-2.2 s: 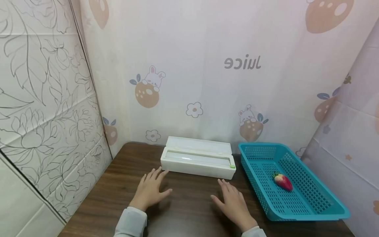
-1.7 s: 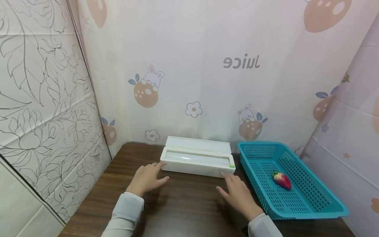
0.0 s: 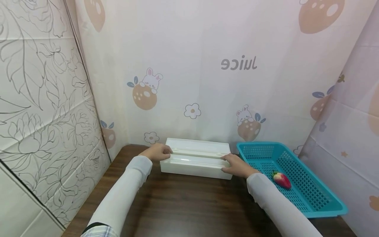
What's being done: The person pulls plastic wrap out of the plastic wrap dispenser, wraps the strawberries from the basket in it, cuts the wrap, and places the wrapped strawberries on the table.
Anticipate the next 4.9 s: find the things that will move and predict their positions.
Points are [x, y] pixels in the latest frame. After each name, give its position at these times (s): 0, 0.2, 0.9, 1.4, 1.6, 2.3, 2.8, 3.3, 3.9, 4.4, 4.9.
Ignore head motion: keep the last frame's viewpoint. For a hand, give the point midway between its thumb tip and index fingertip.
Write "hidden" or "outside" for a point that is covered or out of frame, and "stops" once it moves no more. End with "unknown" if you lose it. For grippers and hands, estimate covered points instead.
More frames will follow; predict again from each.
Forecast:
right hand: [227, 165] [227, 166] [229, 165] [228, 166] [229, 166] [229, 165] [230, 162] [229, 164] [229, 161] [230, 157] [232, 154]

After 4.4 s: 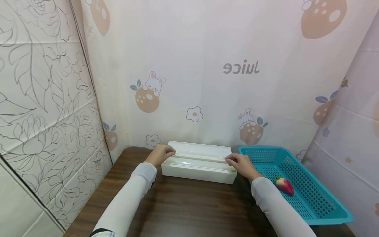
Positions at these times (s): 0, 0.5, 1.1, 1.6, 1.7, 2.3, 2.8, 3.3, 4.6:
clear plastic wrap sheet: [200, 160] [200, 158] [201, 156] [201, 154] [201, 154] [202, 151] [202, 148] [202, 147] [203, 143]
left hand: [181, 154] [180, 153] [180, 146] [180, 143] [180, 142] [179, 137] [180, 133] [180, 130] [179, 122]
right hand: [232, 161] [234, 157] [235, 152] [237, 148] [238, 147] [239, 143] [241, 139] [242, 136] [245, 129]

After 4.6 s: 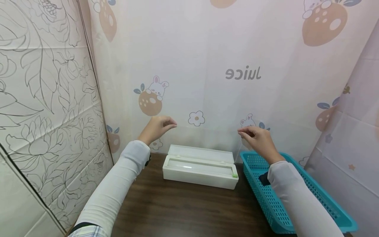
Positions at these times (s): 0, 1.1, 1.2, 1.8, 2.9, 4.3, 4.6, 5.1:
clear plastic wrap sheet: [204, 147] [205, 144] [205, 143] [205, 141] [206, 138] [207, 139] [207, 140] [207, 142]
left hand: [181, 126] [181, 120] [181, 119] [180, 115] [180, 108] [178, 110] [177, 113] [176, 118]
right hand: [246, 133] [248, 127] [249, 126] [251, 122] [254, 116] [256, 117] [256, 121] [259, 126]

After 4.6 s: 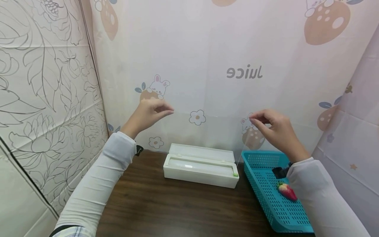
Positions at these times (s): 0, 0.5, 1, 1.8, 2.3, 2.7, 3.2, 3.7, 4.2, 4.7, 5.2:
clear plastic wrap sheet: [207, 139] [207, 141] [207, 146] [206, 158] [206, 171] [205, 178] [203, 186] [201, 201] [199, 208] stops
left hand: [177, 112] [176, 116] [174, 125] [170, 145] [168, 165] [167, 176] [170, 191] [170, 216] [168, 230] [166, 236] [167, 235]
right hand: [257, 120] [260, 125] [263, 134] [266, 153] [267, 170] [260, 180] [254, 196] [247, 221] outside outside outside

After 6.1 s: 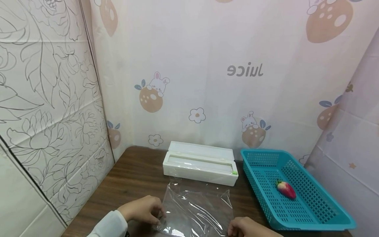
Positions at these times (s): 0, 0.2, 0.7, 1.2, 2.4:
left hand: [167, 222] [168, 217] [173, 203] [181, 202] [186, 207]
right hand: outside [236, 234] [239, 227] [245, 211] [279, 177]

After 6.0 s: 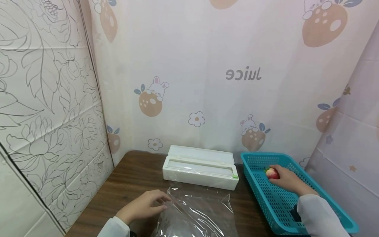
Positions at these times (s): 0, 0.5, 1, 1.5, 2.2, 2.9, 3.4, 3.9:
red and white strawberry: [273, 174] [265, 172] [237, 181] [223, 192] [201, 212] [199, 224] stops
left hand: [174, 207] [170, 204] [169, 202] [169, 204] [171, 206] [177, 215] [179, 221] [182, 223]
right hand: [276, 175] [266, 173] [238, 182] [223, 194] [202, 215] [201, 229] [201, 230] [210, 221]

